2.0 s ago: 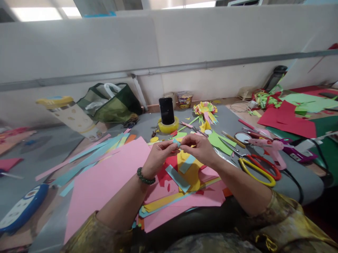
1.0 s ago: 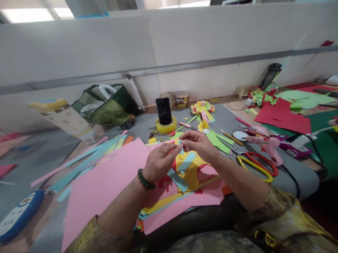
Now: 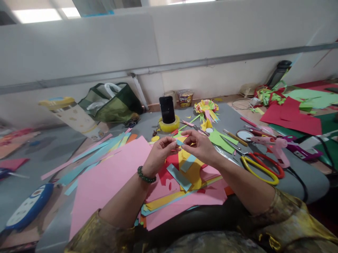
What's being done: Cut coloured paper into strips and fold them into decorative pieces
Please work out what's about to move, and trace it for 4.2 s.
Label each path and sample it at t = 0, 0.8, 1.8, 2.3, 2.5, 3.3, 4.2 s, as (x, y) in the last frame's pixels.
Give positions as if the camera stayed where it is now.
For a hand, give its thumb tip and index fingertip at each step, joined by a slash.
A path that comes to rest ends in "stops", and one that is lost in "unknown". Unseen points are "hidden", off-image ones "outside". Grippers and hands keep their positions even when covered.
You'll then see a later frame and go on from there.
small folded light-blue paper piece: (179, 143) (180, 145) (178, 144) (177, 148) (178, 152) (176, 140) (176, 142)
left hand: (182, 142)/(176, 144) (181, 140)/(176, 146) (180, 141)/(174, 147) (179, 138)/(180, 150) (185, 148)/(182, 156) (181, 141)/(179, 144) (181, 142)/(179, 144)
right hand: (182, 145)/(180, 137) (181, 143)/(180, 139) (179, 145)/(181, 138) (183, 145)/(181, 148) (184, 146)/(180, 147) (182, 144)/(178, 142) (181, 145)/(175, 142)

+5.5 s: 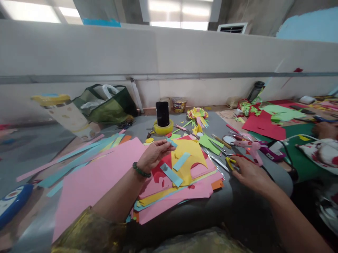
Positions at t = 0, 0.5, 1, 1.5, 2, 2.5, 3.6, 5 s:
large scissors with yellow and red handles: (231, 164) (233, 166) (238, 172) (208, 168) (205, 165) (205, 165) (205, 165) (208, 165)
left hand: (173, 144)/(169, 143) (175, 144)/(170, 144) (176, 144)/(170, 145) (178, 145)/(172, 145) (179, 145)/(173, 147) stops
right hand: (234, 169)/(228, 159) (241, 166)/(238, 156) (229, 180)/(218, 153) (207, 173)/(203, 158) (208, 172)/(200, 157) (208, 171)/(200, 156) (209, 169)/(202, 157) (208, 169)/(204, 156)

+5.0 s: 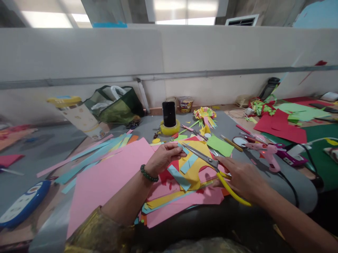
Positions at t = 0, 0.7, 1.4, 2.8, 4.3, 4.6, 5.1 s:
small folded light-blue paper piece: (182, 148) (185, 151) (186, 152) (185, 151) (180, 146) (180, 146) (178, 143)
large scissors with yellow and red handles: (219, 170) (225, 176) (225, 177) (219, 176) (230, 156) (233, 158) (238, 161)
left hand: (187, 148)/(181, 151) (188, 151)/(184, 153) (189, 152)/(186, 155) (189, 152)/(187, 154) (184, 145)/(177, 147) stops
right hand: (218, 172)/(213, 159) (219, 182)/(216, 165) (218, 183)/(214, 166) (212, 181)/(211, 167) (233, 157)/(231, 152) (206, 150)/(203, 139) (181, 147)/(175, 140)

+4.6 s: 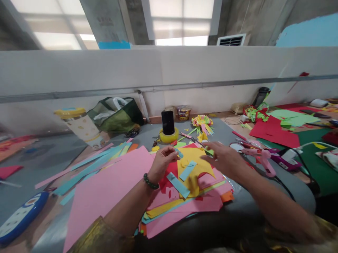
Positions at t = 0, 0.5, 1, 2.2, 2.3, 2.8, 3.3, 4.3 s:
left hand: (182, 152)/(175, 153) (181, 151)/(174, 153) (182, 151)/(178, 152) (177, 148)/(173, 149) (177, 149)/(174, 150) (184, 154)/(182, 156) stops
right hand: (203, 156)/(200, 146) (179, 154)/(173, 147) (180, 155)/(173, 141) (181, 144)/(181, 138) (182, 144)/(182, 138) (179, 148)/(177, 143) (179, 149)/(180, 140) (181, 148)/(180, 140)

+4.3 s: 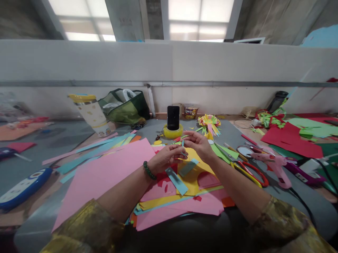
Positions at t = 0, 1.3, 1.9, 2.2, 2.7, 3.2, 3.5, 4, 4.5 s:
small folded light-blue paper piece: (183, 146) (186, 147) (185, 157) (182, 153) stops
left hand: (188, 148)/(186, 150) (175, 141)/(172, 142) (171, 153)/(168, 151) (176, 147)/(174, 151) (188, 153)/(186, 155) (190, 153)/(187, 156) (188, 154)/(186, 154) (186, 148)/(186, 152) (186, 152)/(185, 153)
right hand: (183, 142)/(183, 134) (188, 138)/(189, 131) (183, 149)/(183, 142) (182, 145)/(184, 140) (182, 144)/(184, 139) (183, 145)/(183, 138) (182, 145)/(183, 138) (185, 143)/(186, 137) (184, 143)/(186, 137)

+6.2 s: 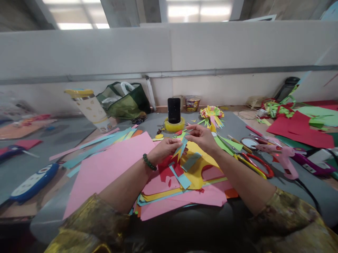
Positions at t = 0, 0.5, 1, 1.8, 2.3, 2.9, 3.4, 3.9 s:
small folded light-blue paper piece: (182, 146) (183, 142) (187, 135) (182, 138) (182, 143) (204, 150) (204, 153) (204, 153)
left hand: (188, 144)/(186, 147) (186, 143)/(183, 145) (179, 143)/(177, 147) (171, 145)/(169, 149) (185, 146)/(182, 151) (169, 127)/(167, 129) (170, 133)/(172, 130) (161, 158)/(160, 138)
right hand: (184, 137)/(186, 130) (185, 135)/(186, 132) (192, 127)/(195, 126) (186, 136)/(190, 133) (182, 141)/(185, 139) (202, 142)/(203, 140) (199, 136)/(200, 138) (202, 127)/(200, 130)

